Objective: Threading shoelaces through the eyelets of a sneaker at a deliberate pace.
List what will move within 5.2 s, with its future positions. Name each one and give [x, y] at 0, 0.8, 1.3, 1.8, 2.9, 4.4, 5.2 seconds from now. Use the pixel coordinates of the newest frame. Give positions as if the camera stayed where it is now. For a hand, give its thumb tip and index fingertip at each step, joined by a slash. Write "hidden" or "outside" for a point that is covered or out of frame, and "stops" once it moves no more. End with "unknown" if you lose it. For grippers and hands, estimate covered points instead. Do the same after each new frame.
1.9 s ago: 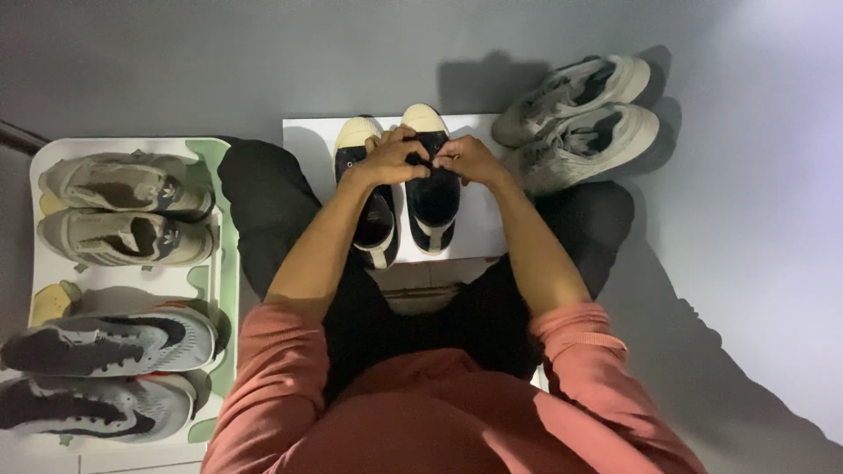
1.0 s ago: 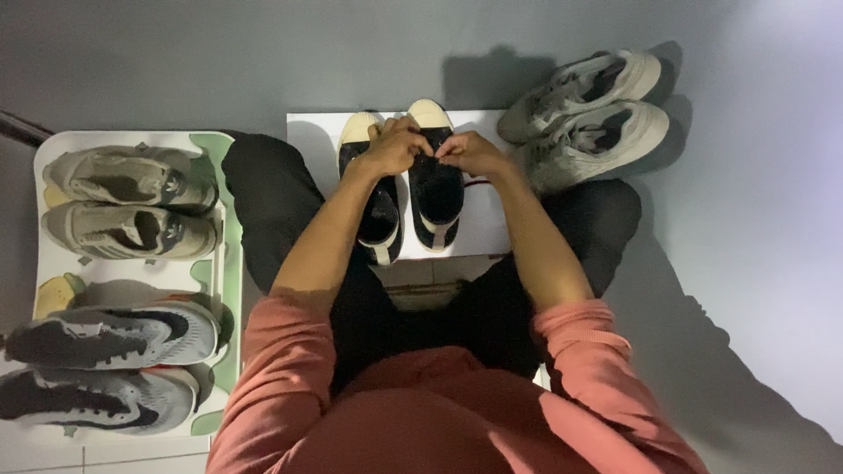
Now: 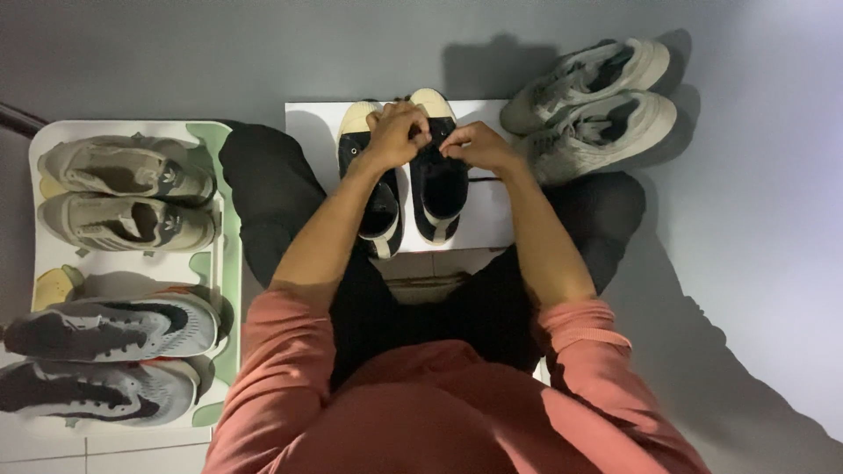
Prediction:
left hand: [432, 138]/[425, 132] [423, 141]/[420, 141] [430, 159]/[425, 157] [427, 156]/[425, 156] [421, 156]/[419, 150] [443, 191]/[415, 159] [411, 182]/[413, 155]
right hand: [445, 156]/[440, 154] [449, 155]/[445, 156] [445, 152]/[438, 159] [446, 146]/[444, 144] [449, 133]/[443, 138] [432, 191]/[443, 156] [447, 185]/[454, 165]

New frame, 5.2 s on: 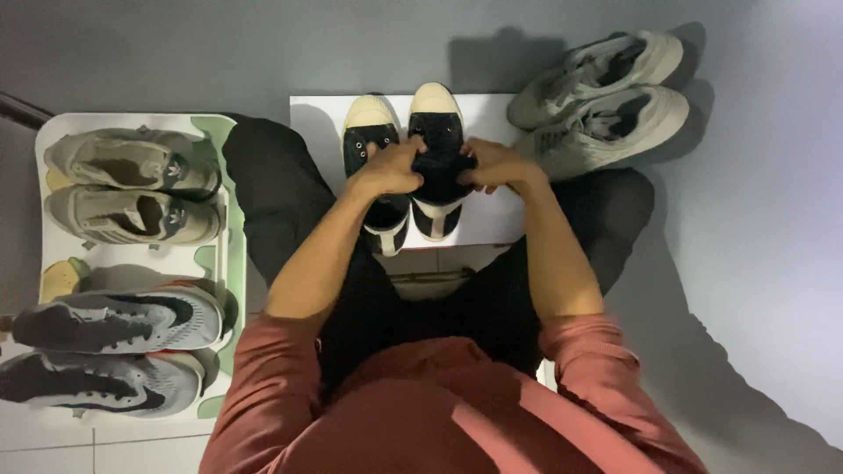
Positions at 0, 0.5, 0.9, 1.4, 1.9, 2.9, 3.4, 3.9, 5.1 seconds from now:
black shoelace: [440, 145] [446, 150] [447, 144] [466, 155] [453, 158] [447, 155] stops
left hand: [418, 177]/[420, 150] [425, 155]/[425, 155] [421, 152]/[424, 156] [415, 161]/[420, 160] [423, 135]/[424, 138] [422, 141]/[426, 144] [422, 143]/[424, 136] [428, 140]/[428, 141] [425, 149]/[428, 146]
right hand: [455, 181]/[462, 160] [458, 153]/[456, 148] [462, 139]/[454, 138] [477, 143]/[479, 143] [455, 163]/[456, 165] [457, 148]/[453, 155] [457, 142]/[455, 141] [452, 147]/[450, 146] [448, 144]/[449, 145]

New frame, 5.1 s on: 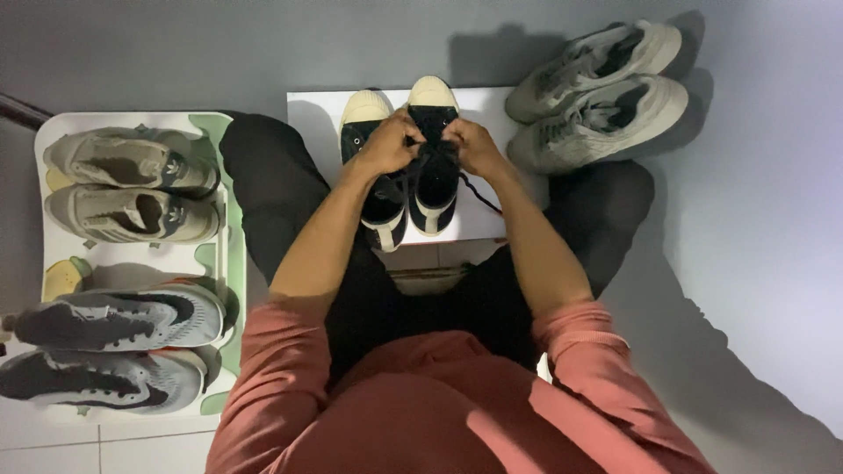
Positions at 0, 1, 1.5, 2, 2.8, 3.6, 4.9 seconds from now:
black shoelace: [437, 151] [438, 152] [439, 155] [442, 152] [434, 158] [432, 152] [456, 154]
left hand: [420, 144]/[423, 140] [425, 135]/[418, 130] [424, 156]/[422, 141] [424, 155]/[429, 149] [410, 109]/[413, 111] [425, 144]/[418, 149] [431, 160]/[416, 160]
right hand: [444, 138]/[445, 139] [442, 131]/[449, 139] [448, 158]/[445, 154] [454, 130]/[454, 134] [439, 161]/[440, 163] [435, 157]/[437, 156] [474, 141]/[476, 146]

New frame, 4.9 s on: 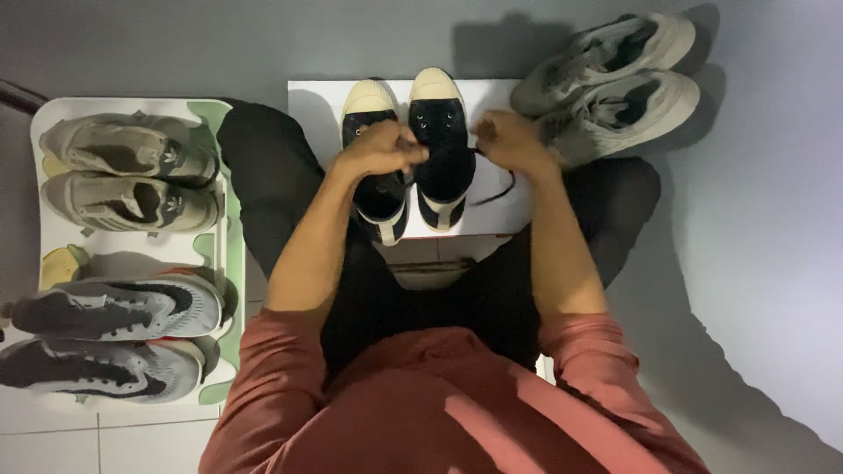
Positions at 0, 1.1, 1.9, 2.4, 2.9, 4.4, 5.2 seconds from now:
left hand: [433, 155]/[417, 155] [427, 130]/[426, 127] [420, 137]/[421, 131] [427, 143]/[429, 147] [433, 147]/[436, 142] [422, 132]/[431, 134] [430, 148]/[438, 139]
right hand: [478, 136]/[479, 141] [447, 141]/[449, 145] [463, 126]/[463, 121] [459, 137]/[452, 142] [458, 123]/[456, 118] [456, 149]/[449, 143] [464, 114]/[462, 113]

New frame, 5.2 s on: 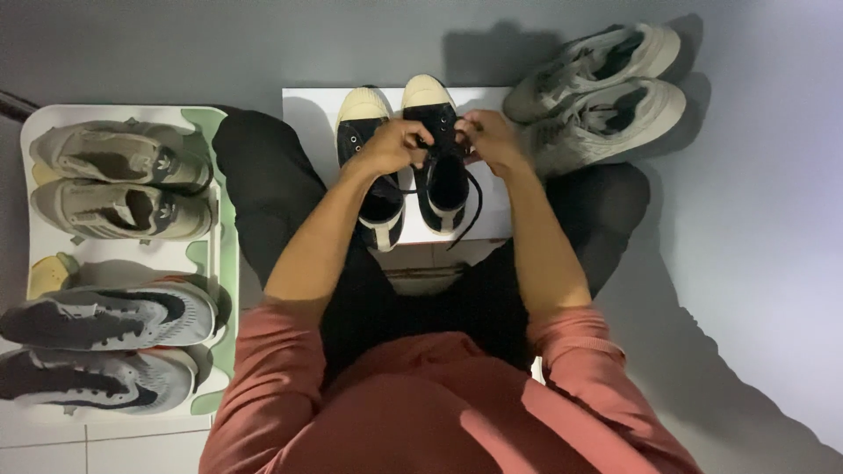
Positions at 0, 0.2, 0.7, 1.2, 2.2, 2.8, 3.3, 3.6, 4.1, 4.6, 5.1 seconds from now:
left hand: [426, 155]/[434, 146] [425, 149]/[432, 144] [431, 149]/[435, 142] [435, 148]/[440, 150] [432, 150]/[435, 154] [441, 159]/[440, 159] [424, 118]/[424, 114] [408, 124]/[418, 110] [441, 147]/[439, 145] [413, 99]/[418, 106] [413, 104]/[409, 96]
right hand: [459, 122]/[458, 121] [455, 136]/[460, 128] [448, 146]/[442, 144] [469, 114]/[468, 120] [457, 123]/[457, 131] [458, 123]/[467, 134] [465, 131]/[462, 137] [459, 153]/[458, 148] [458, 137]/[452, 145] [450, 162]/[460, 149] [454, 149]/[461, 136]

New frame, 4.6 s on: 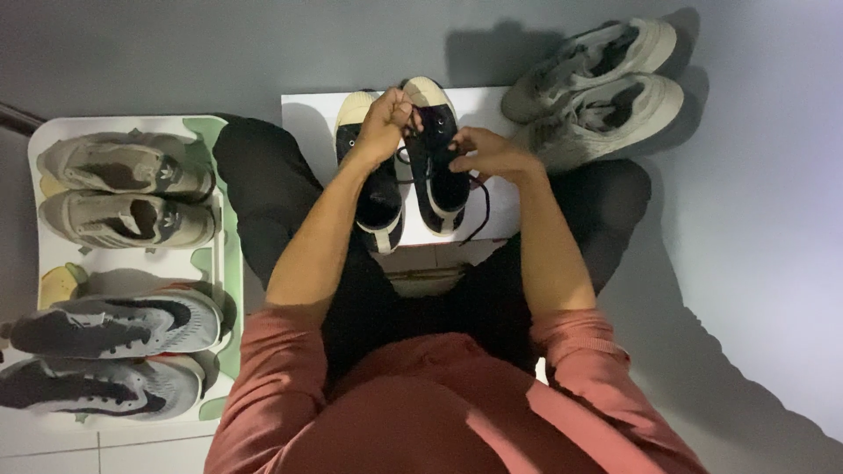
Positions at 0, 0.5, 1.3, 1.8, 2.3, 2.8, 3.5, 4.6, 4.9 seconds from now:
black shoelace: [435, 149] [434, 149] [440, 145] [430, 152] [439, 149] [444, 145] [445, 140] [465, 148] [460, 149]
left hand: [407, 102]/[412, 110] [407, 108]/[402, 100] [427, 154]/[428, 129] [409, 130]/[411, 116] [412, 142]/[413, 128] [411, 134]/[410, 120] [408, 135]/[410, 122] [433, 175]/[412, 128] [426, 158]/[395, 118]
right hand: [446, 165]/[456, 151] [449, 151]/[456, 139] [449, 136]/[452, 144] [444, 156]/[447, 158] [455, 153]/[454, 150] [466, 125]/[470, 116] [464, 128]/[473, 128] [498, 94]/[490, 97] [460, 162]/[470, 152]

